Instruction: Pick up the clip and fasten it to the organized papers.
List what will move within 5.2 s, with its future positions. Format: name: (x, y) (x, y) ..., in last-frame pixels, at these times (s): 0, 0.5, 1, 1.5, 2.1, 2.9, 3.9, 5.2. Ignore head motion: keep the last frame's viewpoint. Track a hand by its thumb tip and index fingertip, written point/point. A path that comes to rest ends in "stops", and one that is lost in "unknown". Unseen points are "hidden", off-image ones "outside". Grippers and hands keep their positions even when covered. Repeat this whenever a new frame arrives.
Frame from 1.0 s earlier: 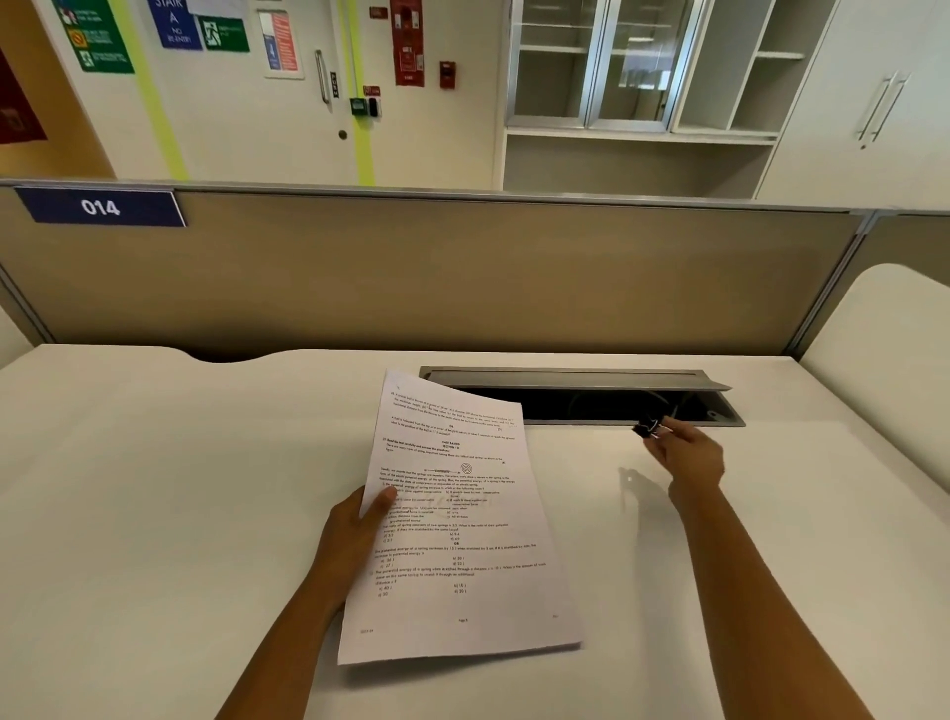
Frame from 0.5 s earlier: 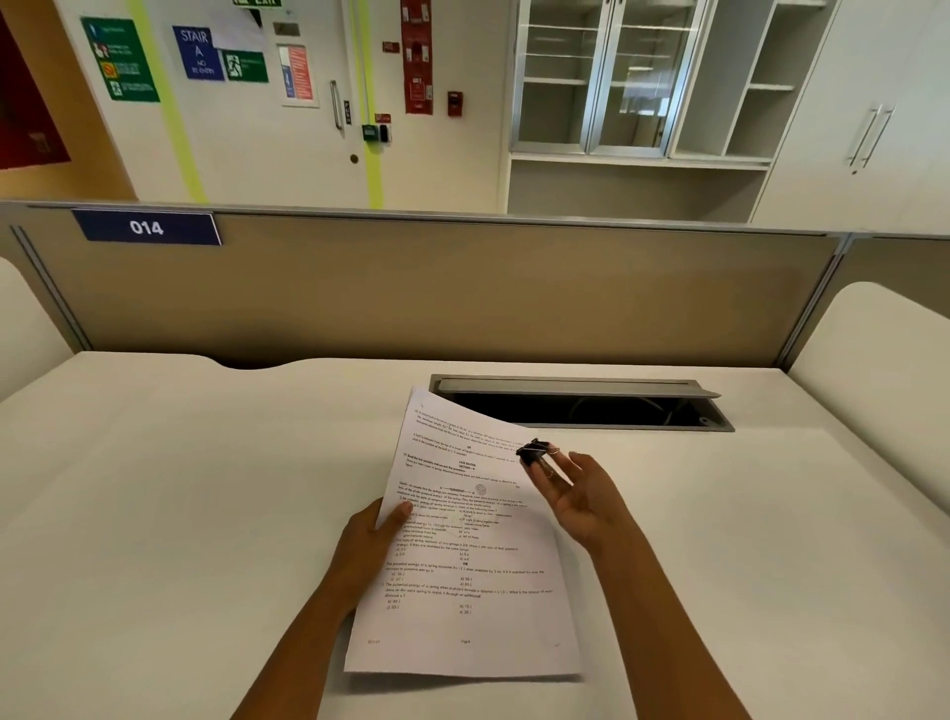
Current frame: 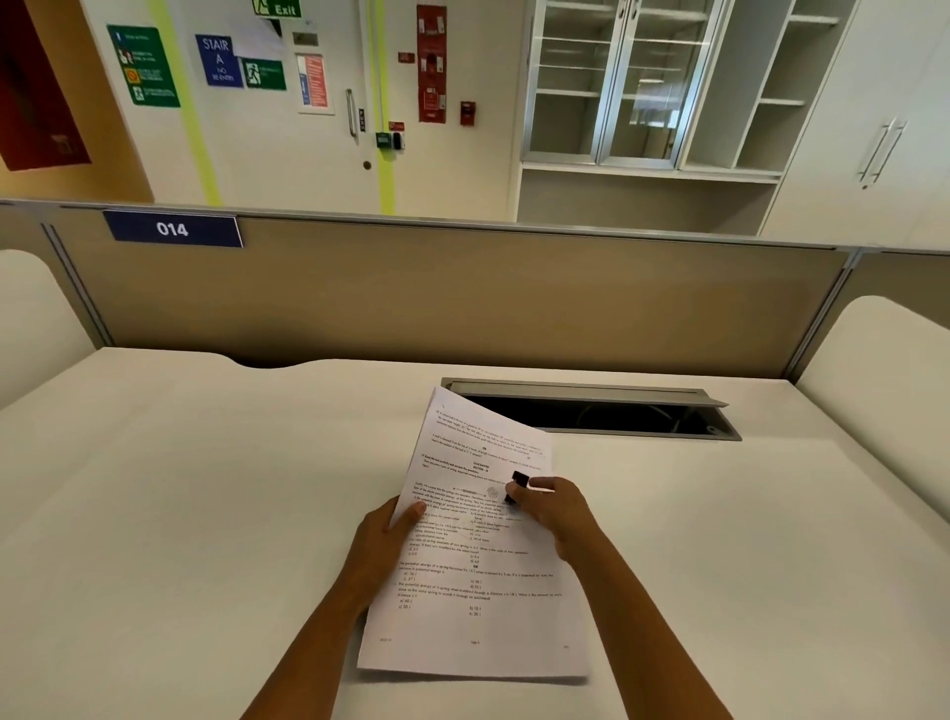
black binder clip: (517, 485) (507, 481) (503, 418) (491, 409) (505, 425) (504, 433) (349, 396) (349, 351)
stack of printed white papers: (477, 540) (478, 537) (476, 539) (481, 547) (484, 563) (486, 569) (404, 483) (368, 419)
left hand: (421, 505)/(428, 508) (420, 504)/(427, 506) (419, 505)/(430, 504) (423, 514)/(434, 503) (431, 520)/(439, 498) (436, 522)/(447, 500) (356, 459)/(357, 459) (289, 454)/(281, 447)
right hand: (506, 483)/(526, 485) (506, 483)/(529, 463) (513, 434)/(520, 405) (508, 420)/(509, 393) (521, 423)/(518, 394) (524, 435)/(506, 401) (474, 501)/(487, 481) (412, 453)/(429, 430)

